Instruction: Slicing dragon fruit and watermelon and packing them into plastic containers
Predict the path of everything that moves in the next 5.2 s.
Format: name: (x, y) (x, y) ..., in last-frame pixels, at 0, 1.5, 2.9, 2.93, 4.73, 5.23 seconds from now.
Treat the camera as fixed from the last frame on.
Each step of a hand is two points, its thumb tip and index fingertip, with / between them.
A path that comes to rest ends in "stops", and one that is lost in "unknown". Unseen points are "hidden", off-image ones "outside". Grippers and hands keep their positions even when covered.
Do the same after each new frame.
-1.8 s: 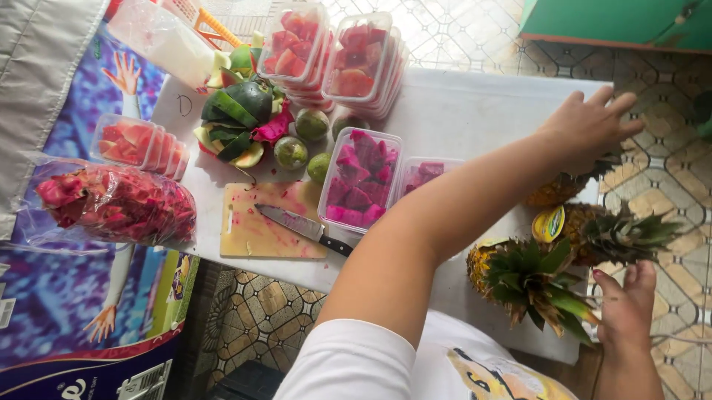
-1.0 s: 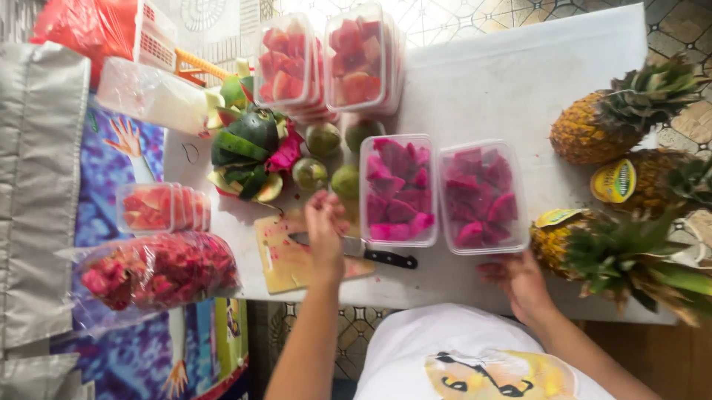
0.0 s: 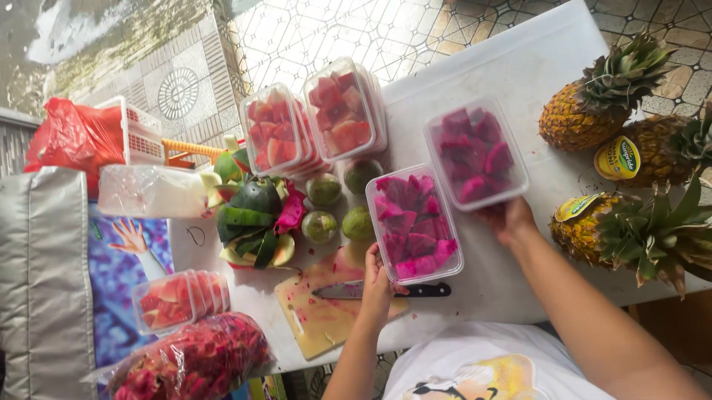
shorter stack of dragon fruit containers: (475, 154) (404, 99) stops
taller stack of dragon fruit containers: (414, 226) (476, 207) (492, 54) (490, 55) (477, 56) (477, 56)
plastic-wrapped stack of empty containers: (154, 192) (154, 192) (154, 192) (154, 192) (154, 192) (195, 214)
left hand: (390, 264)/(383, 244) (438, 224)/(448, 212) (348, 289)/(344, 277) (348, 291)/(344, 279) unknown
right hand: (500, 173)/(486, 174) (497, 230)/(494, 220) (516, 106)/(490, 102) (517, 107)/(484, 102) (447, 236)/(451, 214) (413, 257)/(404, 242)

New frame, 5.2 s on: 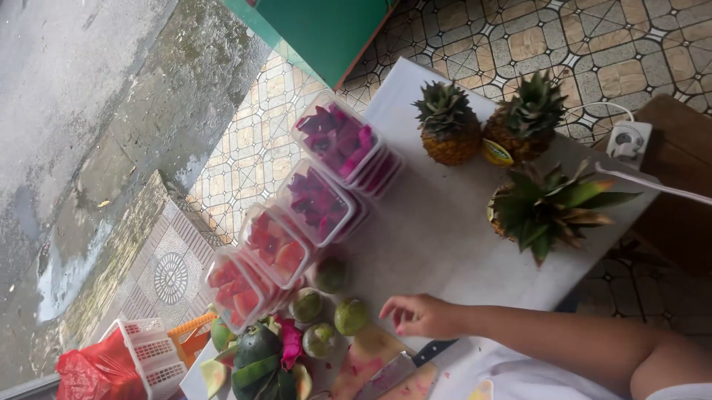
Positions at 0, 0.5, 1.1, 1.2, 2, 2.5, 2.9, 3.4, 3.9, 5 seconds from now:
plastic-wrapped stack of empty containers: outside outside (409, 299) (415, 289) (441, 277) (427, 250) (422, 255) (420, 248) (416, 242) (419, 242)
yellow pineapple with long leafy crown: (532, 211) (530, 205) (485, 206) (471, 198) (441, 191) stops
right hand: (398, 330)/(384, 320) (560, 206)/(538, 151) (465, 173)/(450, 177) (453, 164)/(444, 166) (456, 270)/(447, 279) (452, 268)/(444, 279) (438, 285)/(444, 287) (450, 287)/(457, 281) (444, 274)/(460, 267) (452, 273)/(467, 265)

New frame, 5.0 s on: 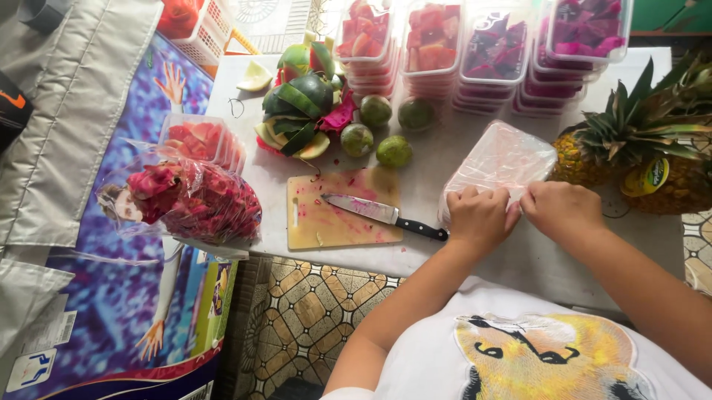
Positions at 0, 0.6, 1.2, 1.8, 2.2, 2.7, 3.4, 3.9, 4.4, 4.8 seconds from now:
left hand: (514, 203)/(498, 206) (505, 202)/(495, 212) (527, 207)/(500, 209) (513, 203)/(501, 210) (512, 207)/(499, 214) (512, 199)/(502, 212) (508, 201)/(498, 208) (522, 203)/(510, 210) stops
right hand: (529, 195)/(536, 205) (530, 193)/(544, 197) (529, 207)/(536, 202) (532, 197)/(538, 199) (518, 203)/(543, 208) (534, 192)/(544, 196) (528, 192)/(544, 198) (532, 204)/(542, 199) (544, 195)/(538, 193) (538, 198)/(541, 199)

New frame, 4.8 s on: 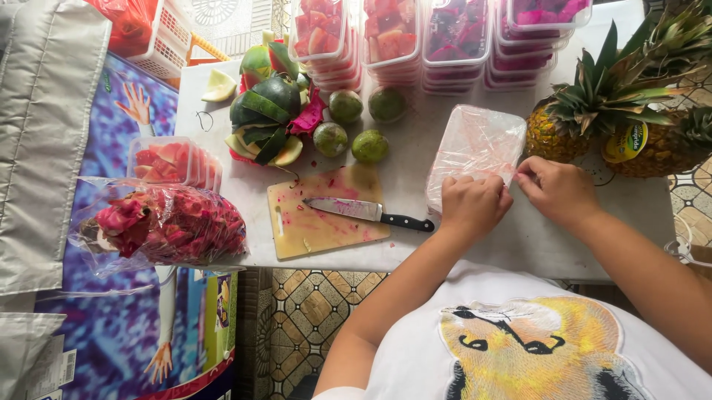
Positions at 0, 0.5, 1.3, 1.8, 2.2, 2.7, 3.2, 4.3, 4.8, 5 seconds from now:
left hand: (501, 188)/(493, 196) (500, 188)/(493, 198) (507, 198)/(496, 202) (508, 205)/(493, 212) (508, 204)/(494, 211) (506, 202)/(494, 210) (508, 203)/(498, 209) (503, 208)/(495, 217) (496, 207)/(488, 215) (496, 210)/(490, 218)
right hand: (520, 178)/(523, 179) (517, 172)/(526, 169) (516, 183)/(518, 186) (527, 193)/(528, 193) (513, 194)/(518, 194) (512, 196)/(511, 199) (522, 187)/(528, 193) (525, 172)/(532, 175) (513, 184)/(513, 166) (510, 176)/(514, 172)

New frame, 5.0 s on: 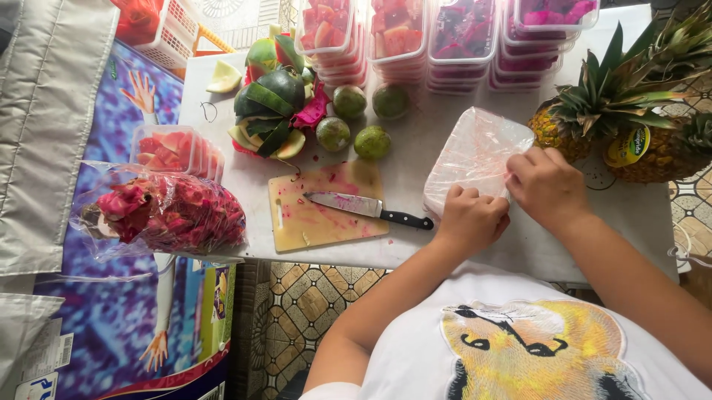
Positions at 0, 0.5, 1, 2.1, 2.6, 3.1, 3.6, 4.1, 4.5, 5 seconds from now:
plastic-wrapped stack of empty containers: (478, 160) (473, 163) (478, 168) (469, 205) (461, 213) (462, 213) (461, 214) stops
left hand: (497, 210)/(491, 217) (501, 218)/(491, 223) (483, 182)/(484, 158) (499, 194)/(468, 197) (455, 205)/(443, 204) (461, 217)/(448, 213) (462, 212)/(451, 209) (462, 206)/(448, 207) (457, 207)/(447, 213) (453, 207)/(445, 204)
right hand: (512, 176)/(517, 173) (502, 155)/(506, 152) (509, 165)/(499, 165) (512, 205)/(503, 195) (454, 190)/(451, 182) (449, 191)/(457, 186) (451, 185)/(459, 186) (449, 190)/(447, 192) (439, 188)/(443, 192) (436, 182)/(440, 187)

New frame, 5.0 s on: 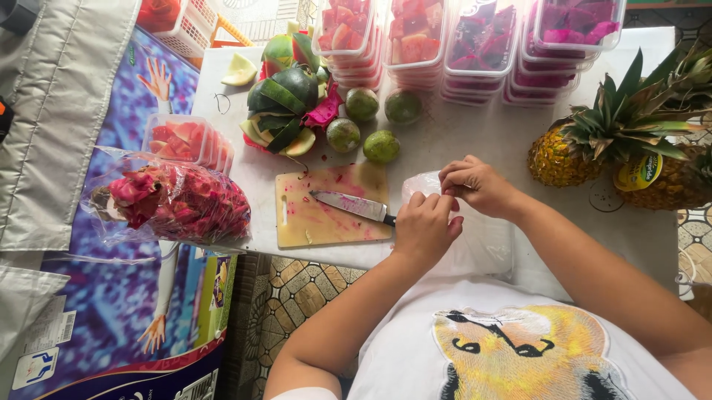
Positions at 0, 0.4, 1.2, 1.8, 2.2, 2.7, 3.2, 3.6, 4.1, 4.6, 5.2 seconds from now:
plastic-wrapped stack of empty containers: (458, 224) (459, 221) (459, 220) (459, 203) (455, 218) (461, 215) (467, 217) (482, 213) (483, 216) (487, 217) (486, 210)
left hand: (457, 217)/(449, 213) (440, 218)/(432, 213) (451, 197)/(455, 205) (469, 262)/(470, 263) (459, 214)/(446, 195) (482, 214)/(494, 180) (511, 229)/(505, 193) (538, 226)/(523, 189) (533, 241)/(532, 183) (532, 244)/(529, 189) (522, 219)/(516, 188)
right hand: (442, 191)/(445, 196) (438, 188)/(444, 191) (447, 179)/(448, 186) (469, 158)/(471, 169) (464, 178)/(466, 187) (495, 209)/(497, 198) (524, 207)/(532, 212) (574, 224)/(564, 235) (535, 219)/(539, 189) (529, 222)/(543, 238) (526, 204)/(547, 229)

